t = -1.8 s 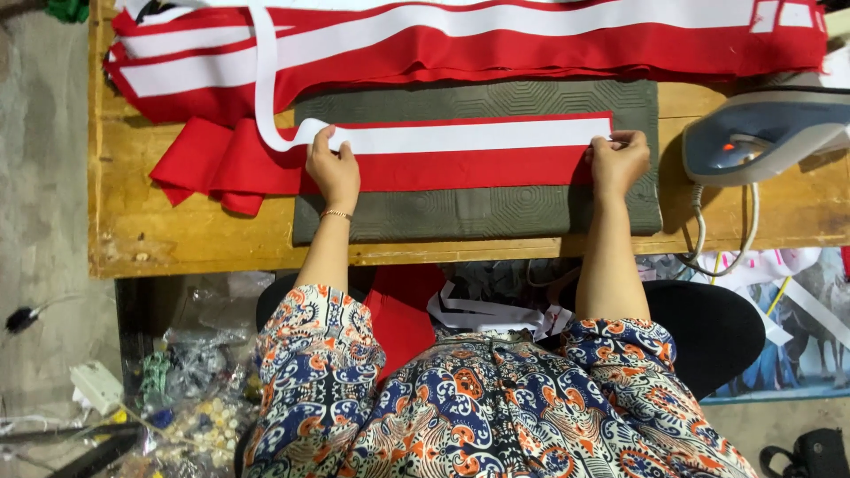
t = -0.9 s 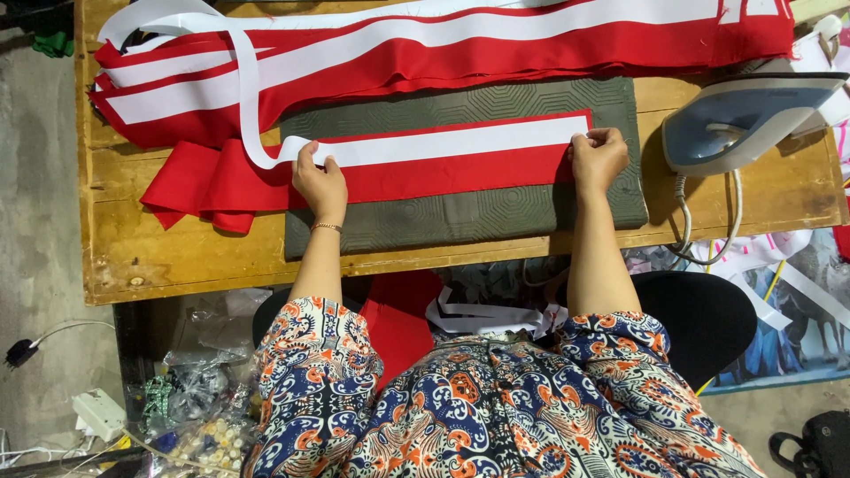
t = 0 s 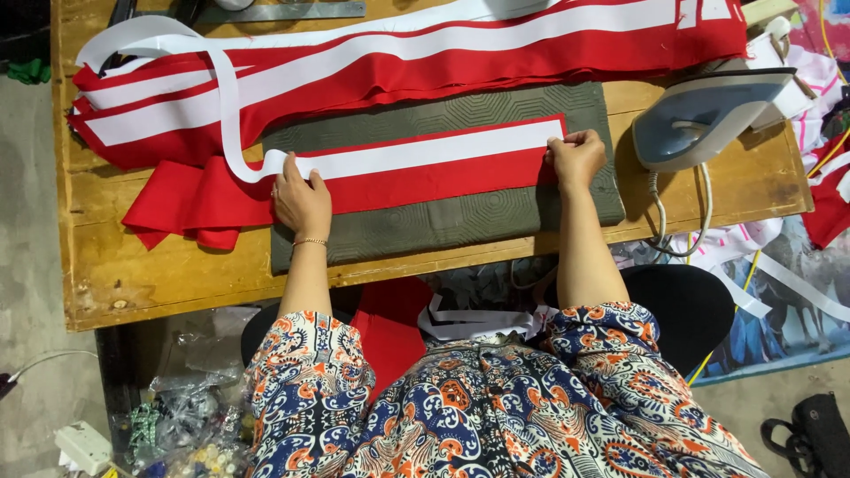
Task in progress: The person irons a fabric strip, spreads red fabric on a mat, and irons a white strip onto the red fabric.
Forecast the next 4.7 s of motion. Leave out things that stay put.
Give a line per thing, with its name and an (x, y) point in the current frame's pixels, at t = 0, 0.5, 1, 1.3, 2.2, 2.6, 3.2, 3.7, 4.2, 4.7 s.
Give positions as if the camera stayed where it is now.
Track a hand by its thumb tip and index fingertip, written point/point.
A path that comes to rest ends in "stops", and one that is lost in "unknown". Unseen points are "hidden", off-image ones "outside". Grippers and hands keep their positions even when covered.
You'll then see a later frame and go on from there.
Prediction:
blue and white clothes iron: (704, 118) (704, 118) (704, 118) (704, 118) (521, 153) (430, 146) (558, 132) (559, 131) (557, 130) (438, 143)
left hand: (312, 174)/(292, 157) (322, 174)/(321, 134) (389, 187)/(367, 155) (387, 187)/(367, 154) (379, 192)/(359, 159) (374, 198)/(356, 164) (372, 197)/(350, 158) (372, 197)/(352, 157) (373, 198)/(352, 157) (367, 201)/(339, 159)
right hand: (545, 143)/(558, 143) (550, 134)/(565, 142) (554, 133)/(570, 138) (621, 160)/(639, 166) (511, 147)/(532, 121) (411, 150)/(436, 122) (548, 138)/(569, 95) (546, 141)/(561, 94) (537, 120)/(577, 99) (404, 143)/(439, 121)

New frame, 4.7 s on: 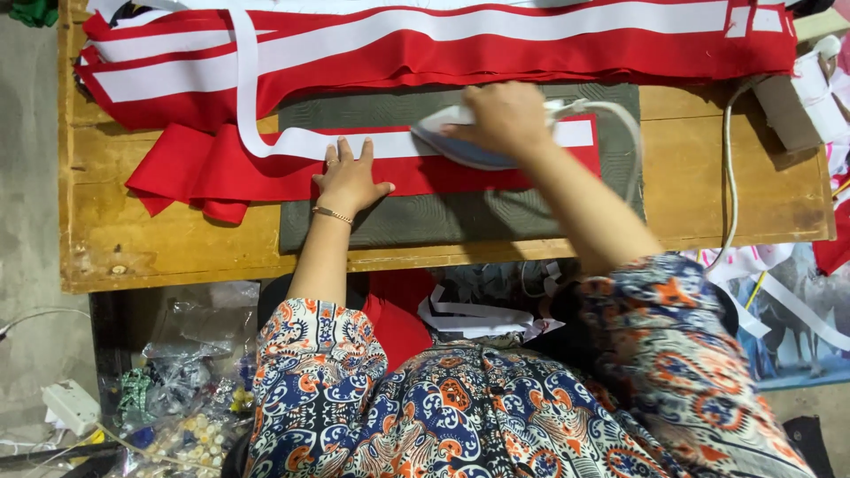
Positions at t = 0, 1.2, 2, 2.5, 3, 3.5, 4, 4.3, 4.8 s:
blue and white clothes iron: (482, 135) (542, 145) (583, 132) (497, 147) (534, 142) (569, 138) (449, 151) (529, 144) (536, 142)
left hand: (393, 187)/(368, 140) (385, 189)/(377, 145) (386, 186)/(351, 140) (380, 182)/(343, 149) (349, 170)/(341, 169) (350, 166)/(341, 168) (342, 168)/(342, 169) (348, 165)/(338, 170) (349, 166)/(337, 164)
right hand: (440, 131)/(477, 111) (509, 142)/(545, 122) (554, 124)/(598, 105) (456, 147)/(498, 130) (496, 140)/(536, 123) (540, 132)/(584, 112) (408, 149)/(447, 128) (493, 139)/(535, 122) (501, 141)/(546, 119)

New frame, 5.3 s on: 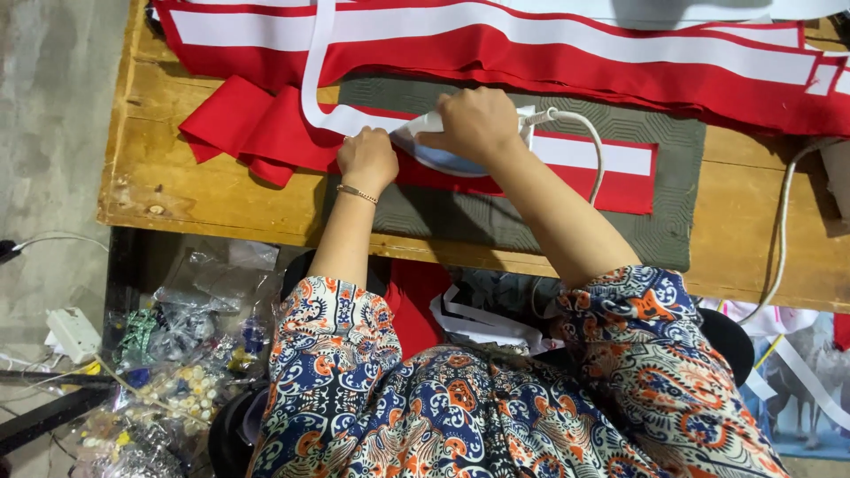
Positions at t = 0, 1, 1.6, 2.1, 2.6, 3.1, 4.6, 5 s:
blue and white clothes iron: (461, 141) (472, 127) (655, 160) (517, 145) (542, 147) (642, 158) (638, 163) (492, 137)
left hand: (390, 149)/(381, 142) (381, 153)/(375, 139) (379, 157)/(372, 143) (374, 156)/(374, 150) (360, 153)/(368, 154) (370, 154)/(370, 147) stops
right hand: (417, 133)/(459, 115) (428, 119)/(466, 107) (629, 155)/(676, 135) (475, 141)/(514, 119) (502, 138)/(544, 124) (612, 150)/(660, 134) (609, 154)/(657, 134) (452, 130)/(496, 112)

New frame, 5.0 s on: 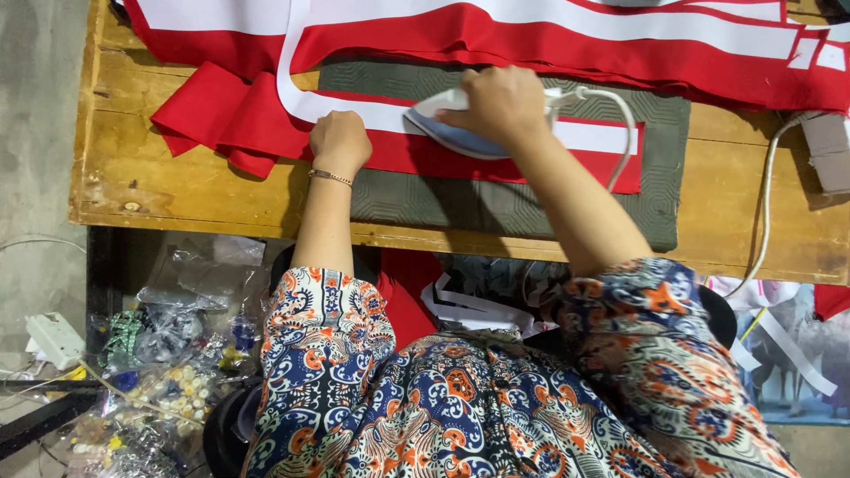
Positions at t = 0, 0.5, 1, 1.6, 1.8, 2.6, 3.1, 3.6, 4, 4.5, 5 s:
blue and white clothes iron: (475, 122) (457, 114) (456, 116) (479, 122) (531, 130) (588, 139) (587, 140) (593, 141) (648, 144) (571, 147) (481, 151)
long white fabric strip: (388, 117) (388, 117) (388, 117) (388, 117) (388, 117) (388, 117) (388, 117) (388, 117) (388, 117) (386, 132) (369, 130)
left hand: (349, 142)/(354, 142) (349, 144)/(353, 142) (350, 143)/(353, 140) (348, 141)/(354, 140) (350, 140)/(353, 139) (357, 141)/(356, 136) (356, 142)/(356, 137) (355, 142)/(356, 140) (366, 137)/(355, 138) (344, 119)/(315, 128) (333, 111)/(324, 109)
right hand: (435, 116)/(479, 96) (417, 103)/(456, 85) (416, 104)/(453, 84) (440, 120)/(478, 94) (497, 132)/(538, 106) (557, 139)/(601, 113) (555, 138)/(601, 113) (562, 127)/(608, 113) (623, 129)/(670, 112) (536, 140)/(584, 122) (449, 149)/(482, 126)

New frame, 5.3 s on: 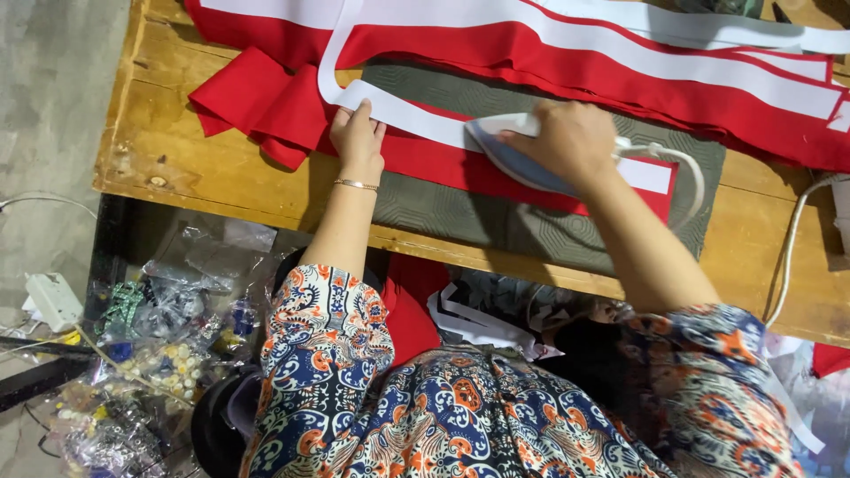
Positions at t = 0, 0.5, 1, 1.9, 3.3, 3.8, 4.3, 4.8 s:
blue and white clothes iron: (538, 154) (522, 156) (511, 151) (573, 165) (634, 175) (591, 167) (510, 156) (681, 196)
long white fabric strip: (416, 121) (412, 120) (399, 111) (416, 128) stops
left hand: (368, 93)/(360, 94) (361, 92)/(357, 87) (318, 60)/(312, 43) (396, 111)/(382, 103) (391, 119)/(382, 121) stops
right hand: (505, 141)/(542, 126) (484, 145)/(531, 134) (472, 136)/(518, 126) (540, 152)/(581, 138) (599, 163)/(648, 156) (553, 160)/(600, 144) (472, 146)/(518, 133) (660, 182)/(710, 174)

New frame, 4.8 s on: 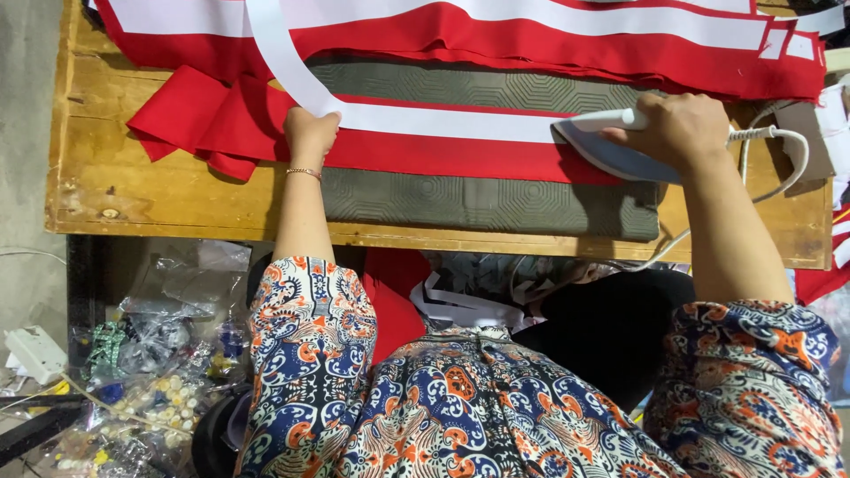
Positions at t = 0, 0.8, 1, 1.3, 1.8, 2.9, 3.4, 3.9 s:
blue and white clothes iron: (626, 143) (429, 122) (437, 108) (485, 128) (592, 131) (623, 138) (467, 117) (603, 129)
long white fabric strip: (367, 117) (349, 115) (355, 114) (366, 114) (360, 114) (361, 115) (361, 115) (381, 106)
left hand: (332, 117)/(333, 120) (332, 117)/(332, 123) (334, 116)/(332, 122) (331, 114)/(328, 119) (329, 117)/(330, 122) (326, 115)/(324, 119) (327, 117)/(326, 122) (284, 77)/(221, 60)
right hand: (603, 133)/(649, 118) (389, 116)/(426, 94) (393, 102)/(429, 84) (446, 120)/(491, 107) (560, 120)/(610, 107) (601, 129)/(647, 113) (426, 116)/(468, 93) (570, 108)/(619, 103)

